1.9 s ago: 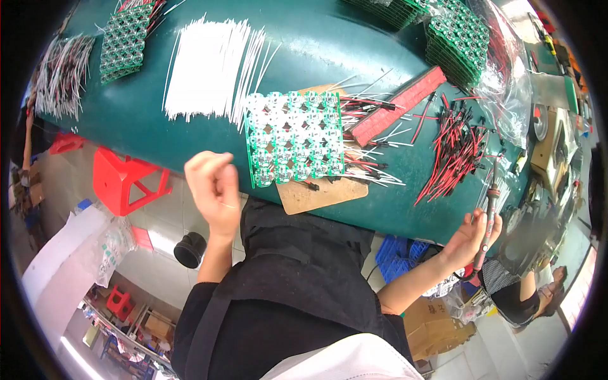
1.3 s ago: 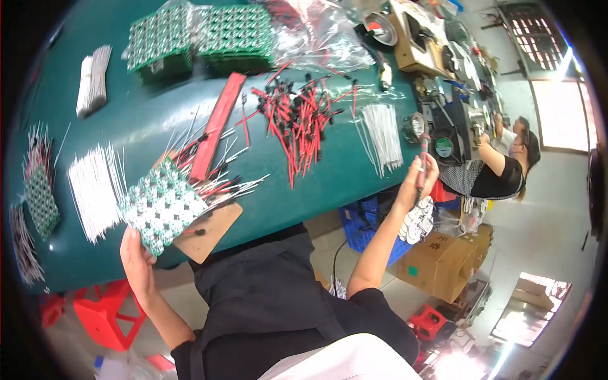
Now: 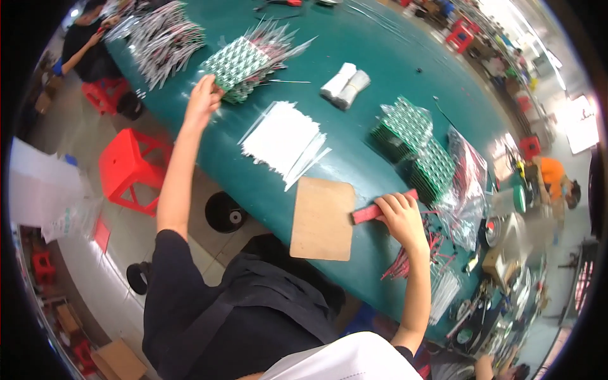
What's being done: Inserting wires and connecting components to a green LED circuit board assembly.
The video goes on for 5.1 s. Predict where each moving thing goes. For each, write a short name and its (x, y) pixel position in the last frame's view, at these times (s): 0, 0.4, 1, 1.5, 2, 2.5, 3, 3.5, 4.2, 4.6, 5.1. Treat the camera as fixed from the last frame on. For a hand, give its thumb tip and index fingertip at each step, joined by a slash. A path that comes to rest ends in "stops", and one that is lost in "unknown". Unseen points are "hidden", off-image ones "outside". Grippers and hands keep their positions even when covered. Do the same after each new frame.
wired LED circuit board panel: (236, 64) (239, 80) stops
long red bar: (384, 207) (383, 180) stops
brown cardboard sheet: (323, 219) (323, 219) (323, 219) (323, 219) (323, 219) (322, 214) (349, 104) (339, 106) stops
green circuit board panel: (407, 123) (407, 123) (430, 107) (480, 116) (395, 261) (361, 261) (352, 248) (338, 243) stops
red-black connector wire: hidden hidden hidden hidden hidden hidden hidden hidden (338, 239) (329, 216) (322, 203)
red-black connector wire: hidden hidden hidden hidden (401, 218) (401, 218) (401, 218) (401, 218) (401, 218) (401, 218) (389, 213)
left hand: (211, 78)/(217, 80) (159, 140)/(175, 141) (187, 165)/(184, 169) (187, 164)/(185, 161) (187, 163)/(189, 163) (300, 261)/(324, 243) (321, 114)/(338, 106) (340, 197)/(361, 185) (341, 263)/(350, 251) (339, 235)/(340, 225) (332, 216)/(333, 211)
right hand: (381, 216)/(379, 200) (377, 159)/(381, 149) (434, 122)/(439, 118) (494, 137)/(484, 138) (421, 257)/(415, 262) (383, 249)/(384, 250) (367, 231)/(370, 225) (396, 260)/(402, 267) (337, 265)/(348, 261) (342, 245)/(350, 233) (386, 232)/(394, 236)

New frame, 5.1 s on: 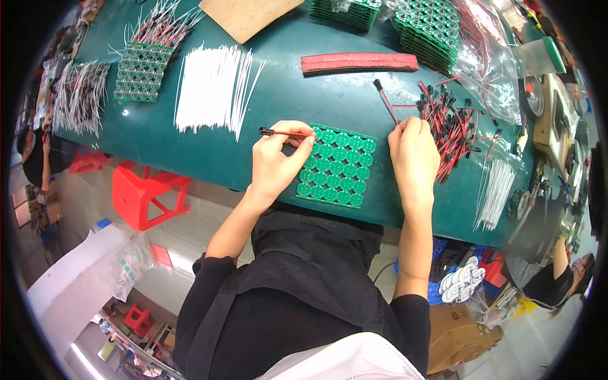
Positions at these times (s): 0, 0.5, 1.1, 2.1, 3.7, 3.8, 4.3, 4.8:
red-black connector wire: (284, 133) (290, 135) (314, 116) (302, 105) stops
red-black connector wire: (387, 102) (406, 119) (402, 147) (312, 144) (311, 149) (309, 149) (336, 110) (336, 110)
red-black connector wire: hidden hidden hidden hidden hidden hidden (426, 155) (337, 157)
left hand: (310, 138)/(309, 132) (314, 138)/(313, 132) (327, 135)/(319, 128) (334, 157)/(339, 148) (322, 143)/(324, 139) (323, 143)/(324, 140) (328, 138)/(323, 131) (353, 183)/(360, 176)
right hand: (397, 126)/(409, 129) (419, 147)/(419, 142) (395, 155)/(392, 152) (346, 164)/(349, 161) (434, 143)/(435, 146) (439, 145)/(438, 148) (422, 158)/(432, 148) (363, 170)/(373, 159)

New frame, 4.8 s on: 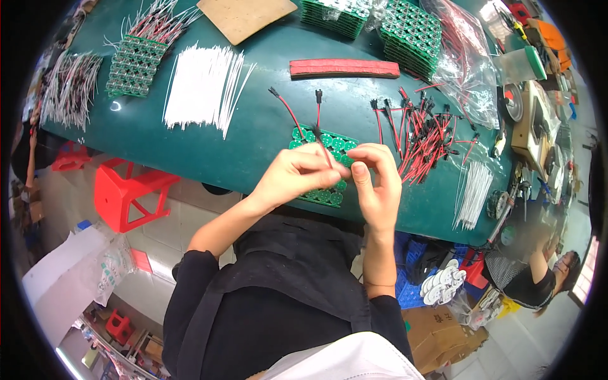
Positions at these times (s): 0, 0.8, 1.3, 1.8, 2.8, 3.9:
red-black connector wire: (324, 150) (310, 144) (309, 146) (320, 153) (331, 107) (331, 107)
red-black connector wire: (378, 121) (377, 126) (391, 164) (390, 168) (330, 135) (330, 118)
left hand: (336, 181)/(342, 175) (321, 144)/(320, 139) (321, 145)/(321, 140) (325, 144)/(325, 140) (337, 148)/(337, 140) (338, 147)/(334, 140)
right hand: (345, 168)/(355, 158) (385, 154)/(392, 157) (394, 157)/(397, 159) (391, 160)/(394, 161) (402, 149)/(407, 150) (400, 158)/(403, 160)

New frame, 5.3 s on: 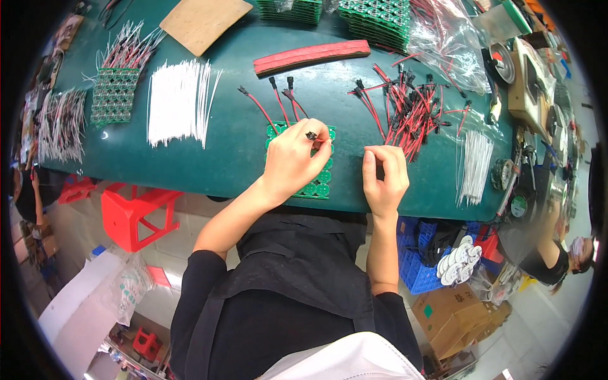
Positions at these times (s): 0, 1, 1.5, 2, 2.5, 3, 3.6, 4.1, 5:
red-black connector wire: (317, 139) (322, 111) stops
small bunch of white wires: hidden hidden hidden (170, 120) (215, 128) (259, 145) (249, 136) (250, 134) (258, 136)
small bunch of grey wires: hidden hidden (488, 170) (504, 188) (396, 173) (383, 162) (321, 130) (312, 135) (324, 133)
left hand: (326, 139)/(322, 134) (270, 154)/(261, 151) (177, 110)/(168, 117) (168, 110)/(167, 113) (223, 133)/(220, 124) (268, 158)/(268, 150) (271, 145)/(267, 137) (271, 144)/(267, 137) (281, 147)/(277, 139)
right hand: (367, 151)/(370, 149) (474, 179)/(478, 177) (489, 174)/(492, 175) (486, 188)/(484, 181) (369, 160)/(371, 155) (339, 160)/(342, 154) (291, 143)/(295, 138) (292, 146)/(294, 133) (302, 142)/(307, 135)

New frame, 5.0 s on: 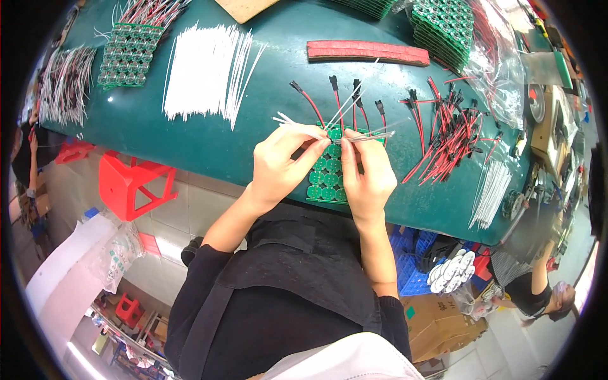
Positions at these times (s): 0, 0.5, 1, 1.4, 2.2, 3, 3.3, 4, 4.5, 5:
small bunch of white wires: (297, 125) (302, 127) (312, 122) (322, 133) (322, 129) (336, 123) (343, 139) (371, 124) (368, 138) (405, 118)
small bunch of grey wires: (370, 137) (393, 145) (392, 140) (375, 140) (409, 139) (403, 139) (400, 138) (407, 110) (381, 94) (381, 94)
left hand: (321, 143)/(319, 133) (321, 139)/(321, 131) (331, 142)/(330, 128) (338, 142)/(336, 134) (337, 140)/(336, 134) (345, 143)/(343, 129) (354, 146)/(349, 138) (361, 145)/(368, 119) (370, 145)/(369, 135) (368, 144)/(368, 135)
right hand: (345, 142)/(352, 136) (362, 145)/(368, 139) (362, 142)/(370, 137) (358, 143)/(366, 134) (374, 146)/(382, 140) (371, 143)/(380, 138) (369, 144)/(377, 138) (383, 146)/(392, 142) (388, 147)/(393, 138) (403, 151)/(408, 142)

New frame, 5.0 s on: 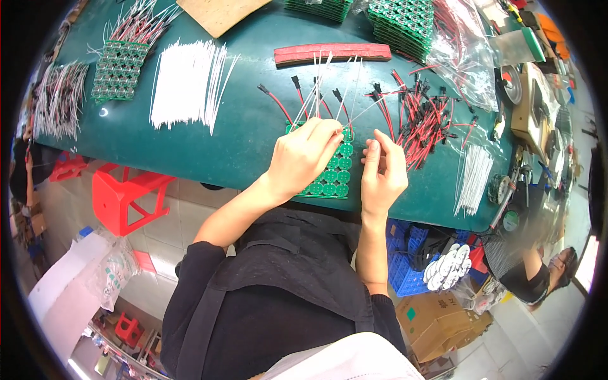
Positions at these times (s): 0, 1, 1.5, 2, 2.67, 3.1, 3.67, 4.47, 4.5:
red-black connector wire: hidden (346, 182) (320, 144) (326, 146) (325, 153) (343, 121) stops
red-black connector wire: hidden (389, 149) (389, 149) (389, 150) (396, 151) (390, 167) (309, 140) (316, 160) (318, 158)
small bunch of white wires: (366, 108) (323, 93) stops
left hand: (337, 139)/(335, 130) (336, 194)/(342, 177) (334, 154)/(334, 147) (333, 150)/(331, 146) (334, 151)/(331, 149) (341, 153)/(335, 137) (325, 150)/(324, 142) (323, 149)/(321, 148) (324, 150)/(321, 148)
right hand: (372, 142)/(376, 133) (349, 189)/(355, 185) (374, 169)/(386, 169) (385, 179)/(391, 181) (389, 178)/(395, 181) (372, 186)/(380, 189) (380, 141)/(393, 135) (406, 166)/(409, 170) (406, 166)/(408, 171)

